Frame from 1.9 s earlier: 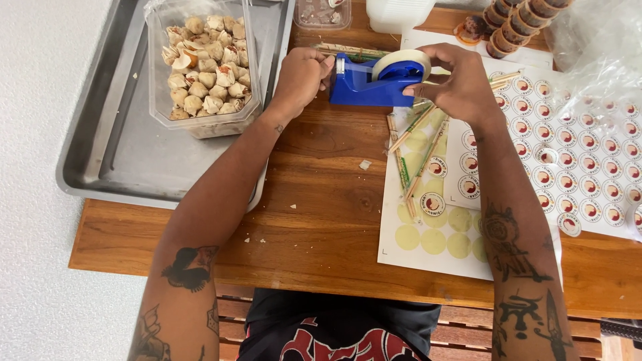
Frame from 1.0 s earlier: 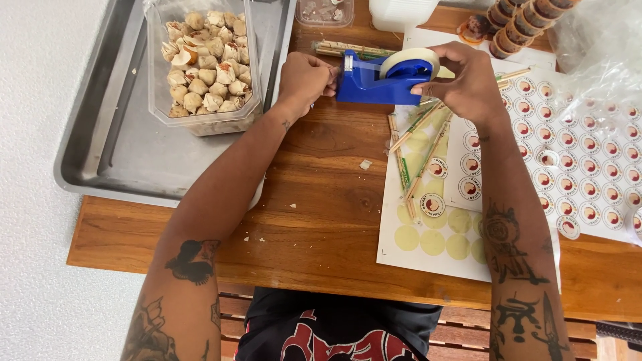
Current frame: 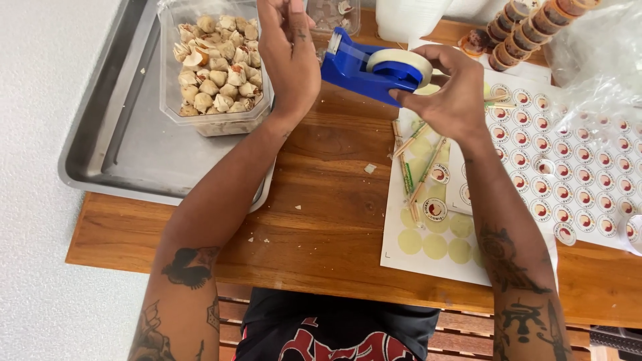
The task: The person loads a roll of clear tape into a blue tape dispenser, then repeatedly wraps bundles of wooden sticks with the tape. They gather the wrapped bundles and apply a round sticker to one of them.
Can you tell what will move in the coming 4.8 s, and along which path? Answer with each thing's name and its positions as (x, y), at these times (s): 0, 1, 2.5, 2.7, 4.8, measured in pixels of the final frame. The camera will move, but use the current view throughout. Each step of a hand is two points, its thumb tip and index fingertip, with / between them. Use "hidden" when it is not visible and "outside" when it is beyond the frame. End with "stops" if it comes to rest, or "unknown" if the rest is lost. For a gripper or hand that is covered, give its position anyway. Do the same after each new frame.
blue tape dispenser: (373, 70) (306, 94) stops
piece of clear tape: (323, 28) (303, 23) (356, 19) (359, 37) hidden
left hand: (294, 4)/(301, 4) (285, 22)/(295, 28) (339, 26)/(347, 12) (357, 56)/(357, 32) (306, 16)/(310, 10)
right hand: (391, 92)/(411, 55) (342, 73)/(338, 63) (377, 23)/(381, 15) (365, 37)/(366, 36) (384, 77)/(368, 92)

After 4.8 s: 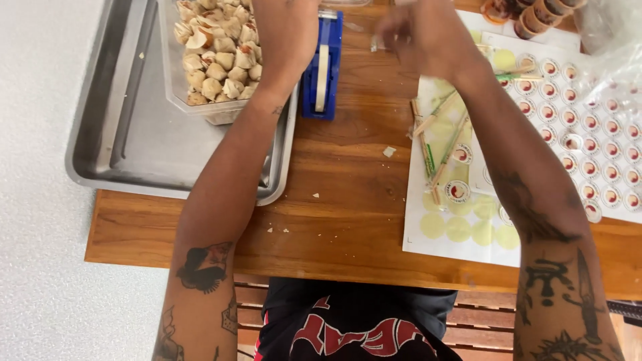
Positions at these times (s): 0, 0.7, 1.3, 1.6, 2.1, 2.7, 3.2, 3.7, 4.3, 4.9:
piece of clear tape: hidden (405, 101) (407, 99) (406, 99) (407, 101) (411, 99) (402, 105) (406, 112) (402, 130) (403, 122)
left hand: outside (327, 11)/(339, 3) (335, 14)/(350, 5) (332, 17)/(343, 6) (337, 13)/(340, 11) (340, 18)/(354, 6) (342, 20)/(357, 10) (341, 18)/(356, 11) (340, 22)/(360, 11) (341, 23)/(360, 15)
right hand: (404, 58)/(387, 76) (415, 101)/(406, 103) (416, 95)/(407, 97) (416, 96)/(407, 99) (416, 97)/(408, 100) (419, 96)/(412, 97) (404, 100)/(403, 100) (409, 109)/(411, 116) (410, 135)/(403, 129) (410, 132)/(398, 118)

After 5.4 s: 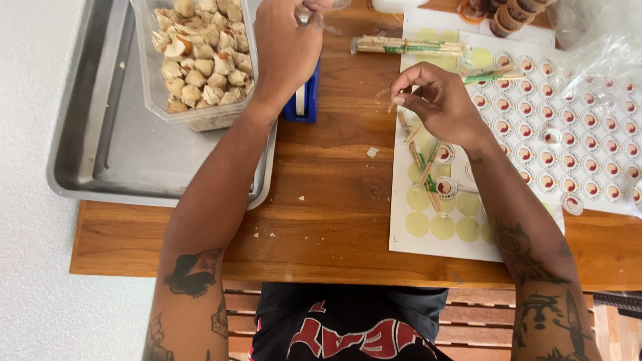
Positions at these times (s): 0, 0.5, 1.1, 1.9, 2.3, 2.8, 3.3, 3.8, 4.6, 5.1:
left hand: (313, 15)/(327, 5) outside outside outside outside outside outside outside outside (298, 6)/(286, 5)
right hand: (394, 95)/(394, 92) outside outside outside (329, 32)/(326, 25) (338, 32)/(338, 31) (331, 27)/(351, 30) outside/(357, 14) outside (372, 13)/(352, 14)

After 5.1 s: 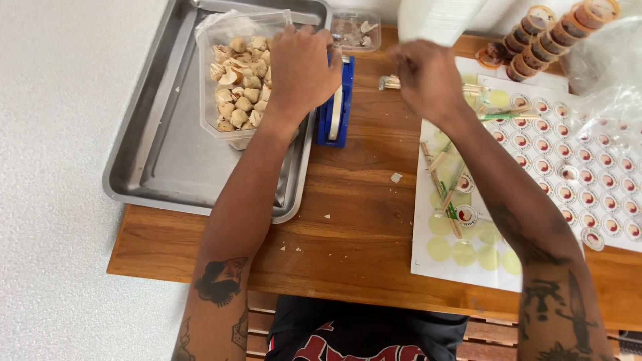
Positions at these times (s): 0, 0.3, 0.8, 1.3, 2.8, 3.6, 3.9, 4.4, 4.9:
bundle of wrapped chopsticks: (421, 85) (421, 85) (421, 85) (421, 85) (421, 85) (421, 85) (421, 85) (417, 63) (401, 89)
loose wrapped chopsticks: (444, 186) (444, 186) (455, 152) (456, 172) (454, 58) (400, 87) (373, 72) (376, 67) (386, 63)
left hand: (338, 48)/(327, 48) (382, 114)/(355, 56) (413, 94)/(420, 72) (422, 139)/(440, 130) (428, 99)/(433, 70) (441, 115)/(424, 66) (400, 76)/(404, 104) (415, 84)/(399, 95) (426, 82)/(414, 64)
right hand: (402, 56)/(384, 57) (437, 163)/(449, 152) (436, 181)/(458, 166) (458, 194)/(470, 165) (438, 61)/(408, 63) (391, 125)/(387, 121) (405, 126)/(395, 106) (438, 82)/(442, 69) (401, 107)/(397, 92)

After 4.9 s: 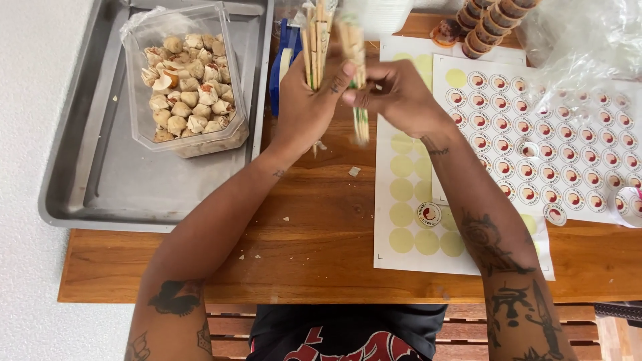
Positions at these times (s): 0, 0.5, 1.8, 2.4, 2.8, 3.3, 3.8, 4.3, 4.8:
bundle of wrapped chopsticks: (355, 75) (393, 68) (383, 96) (403, 101) (400, 106) (395, 109) (384, 91) (386, 86) (387, 86)
loose wrapped chopsticks: (316, 52) (332, 82) (341, 79) (361, 107) (351, 99) (351, 99) (341, 77) (362, 89) hidden
rubber band: hidden hidden hidden hidden hidden hidden (446, 44) (391, 136) (391, 136)
left hand: (353, 71)/(346, 51) (355, 107)/(343, 110) (364, 115)/(345, 126) (369, 131)/(380, 96) (361, 135)/(331, 150) (362, 142)/(347, 144) (363, 120)/(346, 132) (384, 120)/(379, 117) (381, 107)/(385, 88)
right hand: (341, 98)/(334, 83) (432, 48)/(445, 36) (382, 98)/(401, 81) (421, 97)/(422, 72) (392, 116)/(412, 115) (393, 124)/(397, 109) (449, 50)/(455, 44) (386, 55)/(347, 70) (340, 93)/(334, 88)

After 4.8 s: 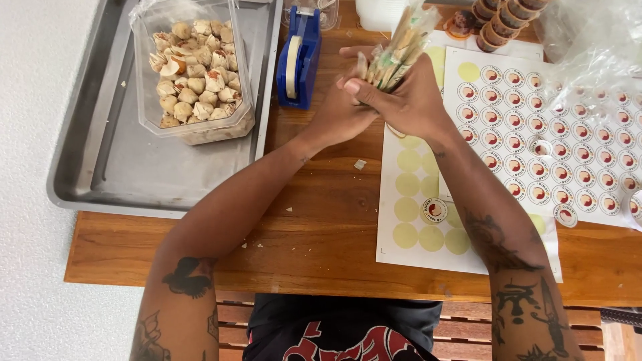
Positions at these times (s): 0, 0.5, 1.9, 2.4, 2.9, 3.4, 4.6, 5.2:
bundle of wrapped chopsticks: (391, 65) (382, 74) (362, 54) (374, 59) (376, 66) (390, 83) (388, 77) (373, 109)
rubber band: (394, 131) hidden (399, 123) (409, 41) hidden hidden hidden hidden
left hand: (388, 99)/(394, 79) (375, 108)/(387, 75) (380, 87)/(370, 99) (384, 95)/(379, 104) (398, 119)/(379, 125) (395, 117)/(400, 126) (391, 110)/(396, 81) (380, 140)/(383, 124)
right hand: (346, 81)/(341, 75) (338, 86)/(340, 89) (393, 115)/(399, 113) (412, 30)/(416, 21) (421, 72)/(401, 29) (390, 37)/(367, 88) (344, 76)/(356, 79) (366, 57)/(392, 88)

